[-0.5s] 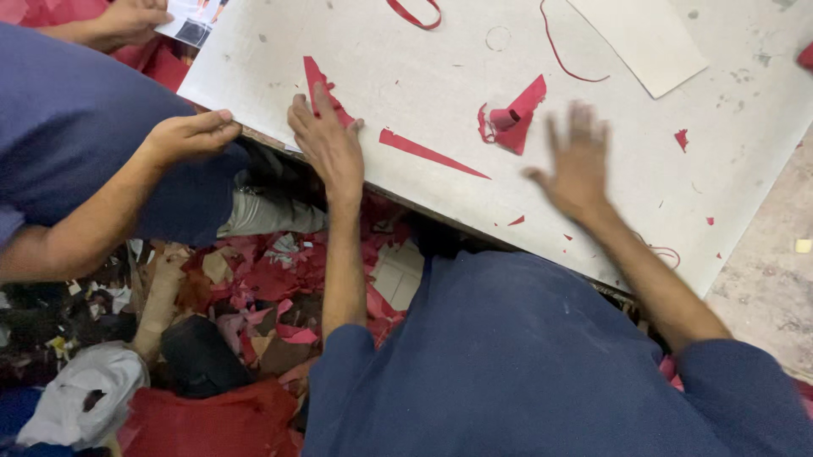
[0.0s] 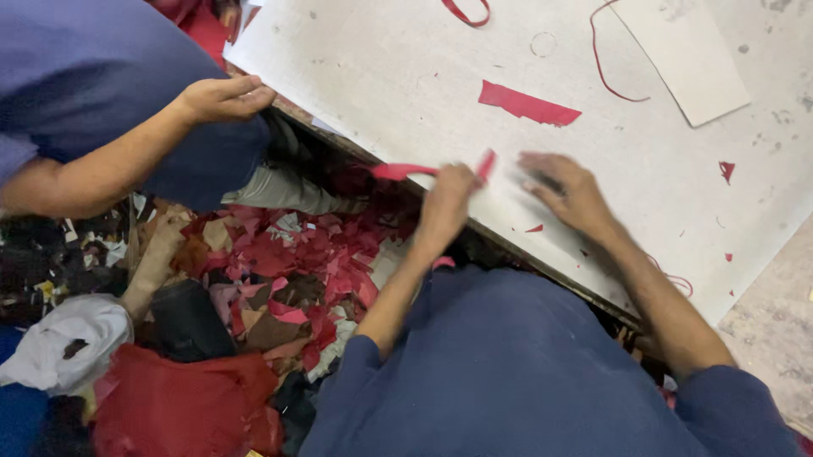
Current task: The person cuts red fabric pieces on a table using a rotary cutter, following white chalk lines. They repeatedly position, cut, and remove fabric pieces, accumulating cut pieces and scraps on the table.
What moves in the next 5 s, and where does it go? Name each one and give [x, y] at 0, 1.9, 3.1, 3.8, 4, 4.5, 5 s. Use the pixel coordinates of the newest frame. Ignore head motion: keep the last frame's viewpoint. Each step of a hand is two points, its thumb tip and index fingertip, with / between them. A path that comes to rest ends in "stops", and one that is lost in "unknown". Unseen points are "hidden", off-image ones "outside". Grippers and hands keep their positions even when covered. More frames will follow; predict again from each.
wide red fabric scrap: [527, 104] hidden [507, 219] [502, 213] [506, 209] [500, 215] [498, 220]
left hand: [465, 188]/[475, 183] [353, 366]/[358, 366] [358, 362]/[359, 361] [351, 361]/[346, 363] [352, 366]/[354, 364] [365, 360]/[368, 358] [367, 369]/[370, 367]

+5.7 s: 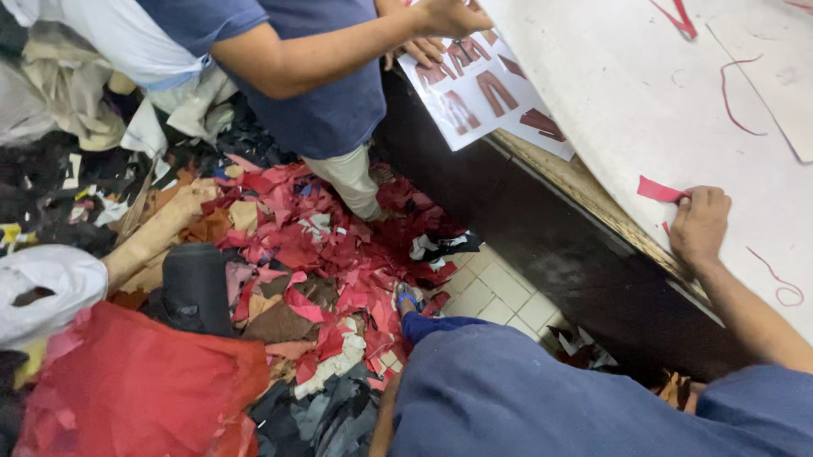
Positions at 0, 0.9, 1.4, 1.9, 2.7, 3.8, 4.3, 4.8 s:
wide red fabric scrap: [662, 192] [659, 187] [658, 188] [657, 189] [653, 196] [648, 198] [680, 72] [668, 50]
narrow folded red fabric strip: [680, 19] [680, 19] [680, 19] [680, 19] [680, 19] [680, 19] [680, 19] outside
left hand: [413, 371]/[413, 371] [410, 367]/[410, 368] [416, 365]/[414, 366] [413, 373]/[410, 371] [413, 367]/[407, 365] [438, 273]/[441, 277] unknown

